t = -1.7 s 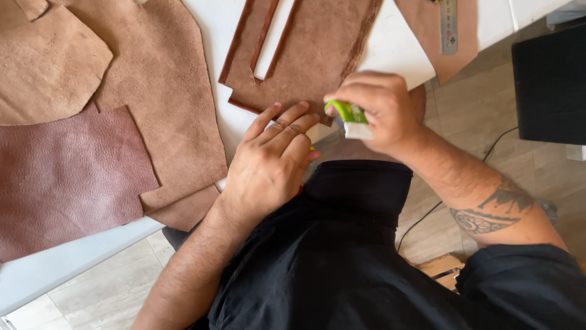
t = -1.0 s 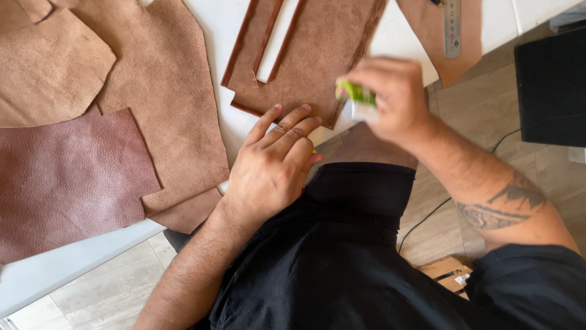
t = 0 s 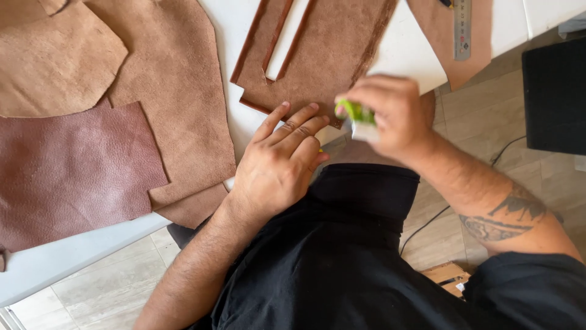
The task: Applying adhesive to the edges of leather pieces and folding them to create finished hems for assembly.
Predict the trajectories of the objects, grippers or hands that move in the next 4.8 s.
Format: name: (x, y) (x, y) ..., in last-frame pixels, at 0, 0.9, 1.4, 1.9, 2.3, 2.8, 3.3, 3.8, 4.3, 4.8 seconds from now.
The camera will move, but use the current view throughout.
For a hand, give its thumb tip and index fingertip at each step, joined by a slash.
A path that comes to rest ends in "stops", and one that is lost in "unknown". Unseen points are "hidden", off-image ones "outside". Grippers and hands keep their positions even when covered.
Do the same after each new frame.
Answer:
green glue tube: (360, 116) (393, 67) outside (403, 38) (384, 78) (392, 54) (376, 80) (366, 104) (401, 45) (440, 56)
right hand: (335, 105)/(337, 104) (368, 52)/(373, 46) outside unknown

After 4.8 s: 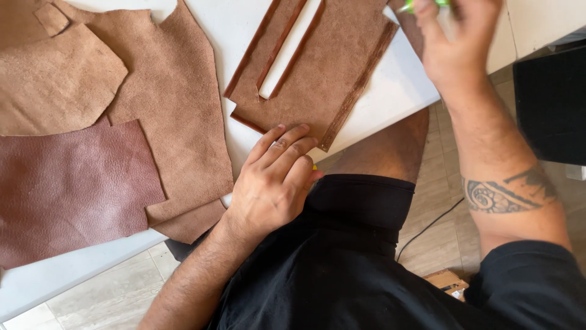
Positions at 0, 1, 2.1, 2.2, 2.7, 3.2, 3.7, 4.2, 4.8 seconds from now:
slotted brown leather panel: (313, 64) (329, 89) (321, 74) (321, 74) (321, 74) (321, 74) (321, 74) (321, 74) (322, 78)
green glue tube: (429, 79) (504, 101) (403, 199) (408, 197) (397, 199) (393, 199) (529, 69) outside hidden
yellow glue cap: (315, 167) hidden (355, 193) (363, 192) (356, 198) (360, 203) (476, 56) hidden hidden
left hand: (322, 168)/(309, 165) (304, 164)/(284, 172) (374, 198)/(363, 187) (378, 197)/(365, 182) (363, 206)/(350, 196) (367, 208)/(357, 201) (365, 220)/(342, 203) (350, 153)/(342, 139) (362, 150)/(365, 106)

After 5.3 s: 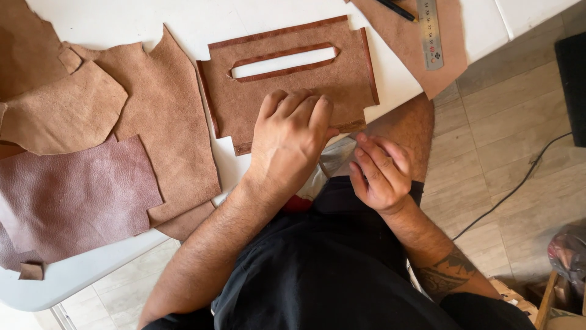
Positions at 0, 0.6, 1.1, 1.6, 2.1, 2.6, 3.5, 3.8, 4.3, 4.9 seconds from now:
left hand: (347, 132)/(325, 105) (332, 125)/(325, 106) (328, 116)/(329, 98) (325, 111)/(332, 96) (337, 153)/(350, 141) (335, 148)/(345, 130) (328, 156)/(342, 137) (313, 164)/(323, 147) (319, 157)/(323, 139) (317, 151)/(323, 135)
right hand: (349, 162)/(352, 150) (350, 155)/(354, 138) (351, 149)/(354, 132) (348, 148)/(354, 131) (349, 145)/(355, 132) (346, 151)/(356, 131) (333, 152)/(343, 136) (330, 158)/(340, 134) (329, 158)/(340, 135) (321, 157)/(327, 141)

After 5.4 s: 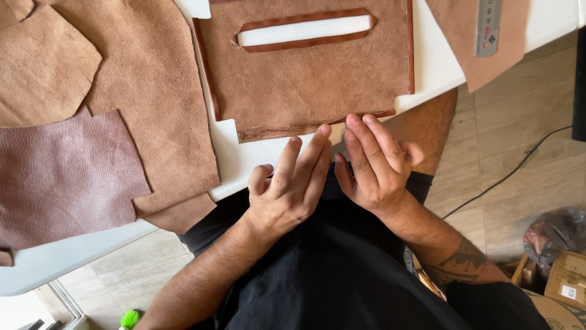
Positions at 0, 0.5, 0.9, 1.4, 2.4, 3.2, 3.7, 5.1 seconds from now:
left hand: (317, 164)/(330, 146) (323, 158)/(331, 138) (314, 160)/(331, 140) (319, 159)/(330, 141) (310, 179)/(308, 153) (309, 172)/(305, 139) (296, 166)/(303, 141) (277, 171)/(282, 145)
right hand: (333, 160)/(343, 134) (328, 160)/(343, 134) (329, 157)/(331, 137) (337, 174)/(354, 149) (340, 168)/(359, 132) (315, 176)/(324, 144) (302, 160)/(309, 136) (288, 164)/(285, 140)

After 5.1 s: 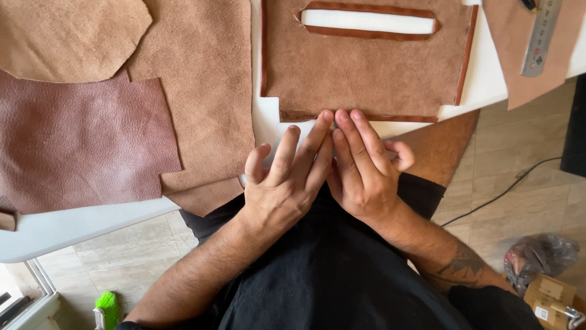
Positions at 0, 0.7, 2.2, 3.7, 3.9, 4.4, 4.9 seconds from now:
left hand: (322, 161)/(327, 136) (321, 171)/(307, 131) (297, 173)/(283, 132) (342, 160)/(348, 128) (350, 159)/(350, 131) (385, 159)/(387, 140) (377, 160)/(386, 143)
right hand: (331, 156)/(331, 130) (321, 161)/(332, 129) (288, 176)/(301, 136) (338, 159)/(349, 126) (345, 177)/(357, 149) (365, 161)/(382, 141) (392, 181)/(400, 154)

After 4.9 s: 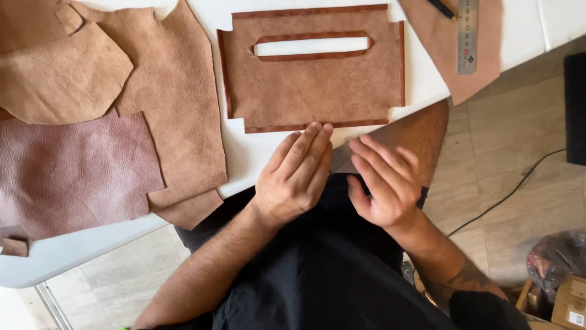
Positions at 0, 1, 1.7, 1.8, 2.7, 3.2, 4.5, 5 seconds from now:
slotted brown leather panel: (313, 69) (311, 68) (311, 68) (311, 68) (311, 68) (311, 68) (299, 71) (301, 65)
left hand: (322, 157)/(332, 142) (323, 176)/(330, 152) (307, 172)/(269, 123) (309, 178)/(268, 125) (282, 138)/(271, 37) (218, 74)/(201, 40) (282, 115)/(277, 51) (281, 103)/(249, 28)
right hand: (345, 176)/(350, 151) (350, 179)/(361, 146) (342, 170)/(367, 126) (346, 177)/(376, 128) (314, 147)/(334, 34) (398, 90)/(425, 64) (278, 177)/(309, 74) (328, 165)/(360, 62)

